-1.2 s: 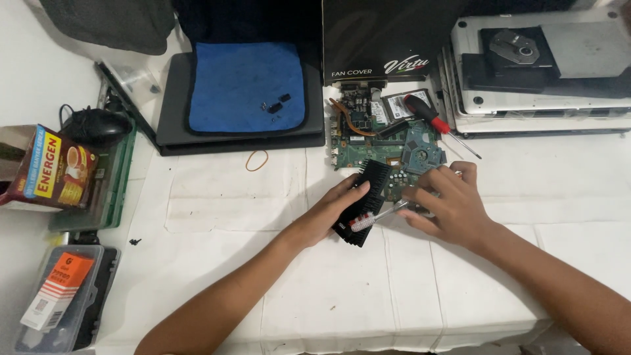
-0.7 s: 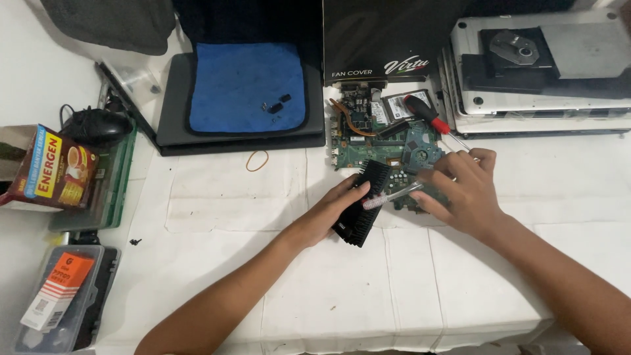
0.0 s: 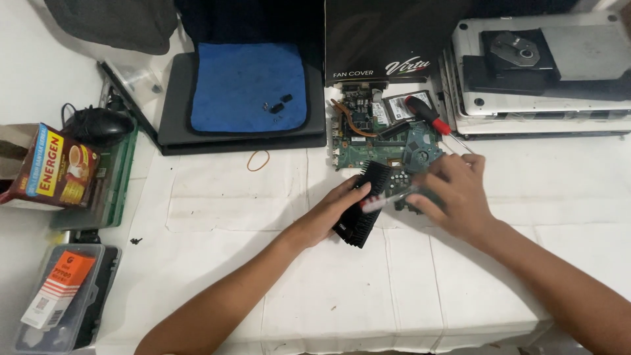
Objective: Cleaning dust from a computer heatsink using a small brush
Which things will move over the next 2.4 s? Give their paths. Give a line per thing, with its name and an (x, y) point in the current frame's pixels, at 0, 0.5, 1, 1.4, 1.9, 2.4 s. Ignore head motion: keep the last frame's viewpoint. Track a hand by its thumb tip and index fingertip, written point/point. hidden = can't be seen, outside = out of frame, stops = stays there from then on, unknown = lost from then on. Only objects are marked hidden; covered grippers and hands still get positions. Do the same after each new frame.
clear toothbrush with red and white bristles: (397, 195) (406, 189) (399, 195) (412, 177) (403, 190) (393, 205)
right hand: (406, 199)/(417, 184) (409, 194)/(419, 179) (404, 201)/(413, 188) (416, 181)/(424, 174) (407, 197)/(418, 184) (403, 206)/(407, 193)

